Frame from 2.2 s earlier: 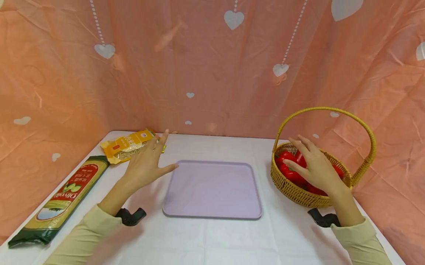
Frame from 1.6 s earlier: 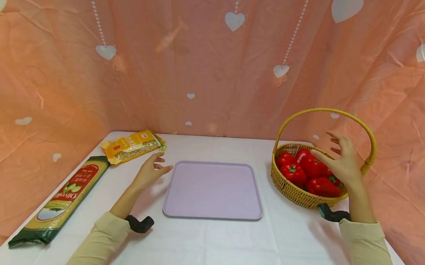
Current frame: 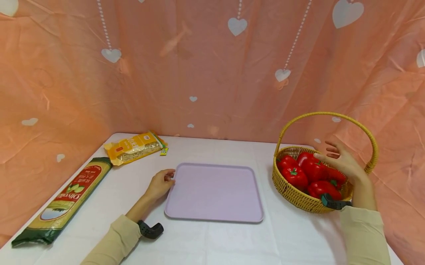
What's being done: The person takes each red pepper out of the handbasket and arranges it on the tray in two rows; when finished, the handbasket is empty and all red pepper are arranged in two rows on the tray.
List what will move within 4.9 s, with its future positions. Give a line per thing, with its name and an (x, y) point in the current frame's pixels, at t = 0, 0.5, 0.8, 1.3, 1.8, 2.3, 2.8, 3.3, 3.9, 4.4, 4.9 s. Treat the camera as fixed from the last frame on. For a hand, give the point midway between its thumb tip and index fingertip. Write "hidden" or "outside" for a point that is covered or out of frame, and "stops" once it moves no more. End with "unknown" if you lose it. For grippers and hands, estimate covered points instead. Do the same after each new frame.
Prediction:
red bell pepper: (315, 170) (315, 170) (315, 170) (315, 170) (314, 166) (308, 154) (274, 145) (241, 146) (212, 153) (198, 158) (189, 161)
right hand: (321, 147) (315, 152) (313, 153) (312, 162) (313, 161) (308, 147) (275, 140) (240, 141) (213, 150) (200, 156) (191, 158)

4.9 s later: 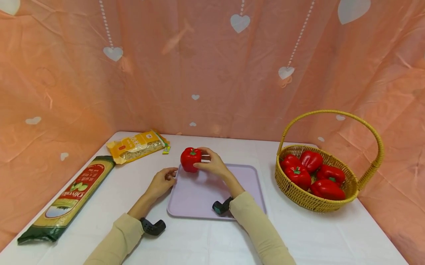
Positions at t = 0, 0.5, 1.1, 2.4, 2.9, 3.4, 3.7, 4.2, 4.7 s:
right hand: (193, 157) (191, 158) (190, 159) (190, 159) (198, 153) (228, 140) (257, 136) (296, 133) (310, 134)

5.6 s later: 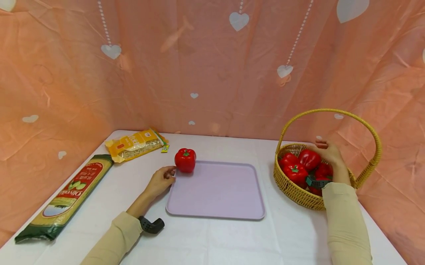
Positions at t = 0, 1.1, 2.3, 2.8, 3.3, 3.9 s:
red bell pepper: (309, 159) (309, 159) (304, 141) (290, 137) (262, 138) (231, 145)
right hand: (310, 143) (309, 160) (305, 135) (289, 134) (260, 136) (230, 142)

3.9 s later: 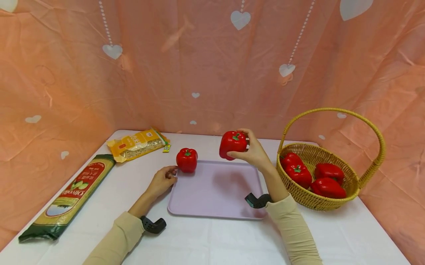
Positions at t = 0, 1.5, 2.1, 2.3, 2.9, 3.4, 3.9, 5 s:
red bell pepper: (233, 145) (222, 158) (220, 161) stops
right hand: (231, 141) (220, 155) (218, 158) (219, 159) (217, 158) (217, 157) (225, 146) (299, 132)

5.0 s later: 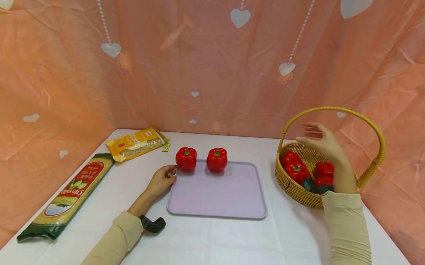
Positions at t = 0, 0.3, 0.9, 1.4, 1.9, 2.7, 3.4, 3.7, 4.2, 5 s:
red bell pepper: (290, 159) (290, 159) (290, 159) (290, 159) (291, 158) (296, 151) (303, 141) (300, 140) (276, 143) (250, 152)
right hand: (299, 131) (302, 133) (296, 145) (290, 153) (289, 154) (295, 148) (303, 138) (298, 137) (275, 140) (249, 149)

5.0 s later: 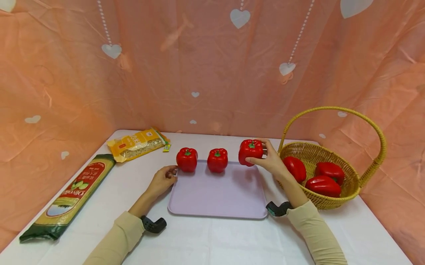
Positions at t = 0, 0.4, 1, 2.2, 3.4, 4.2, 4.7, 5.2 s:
red bell pepper: (250, 152) (248, 158) (248, 162) stops
right hand: (250, 149) (248, 154) (247, 158) (246, 159) (270, 141) (298, 137) (295, 149) (291, 157)

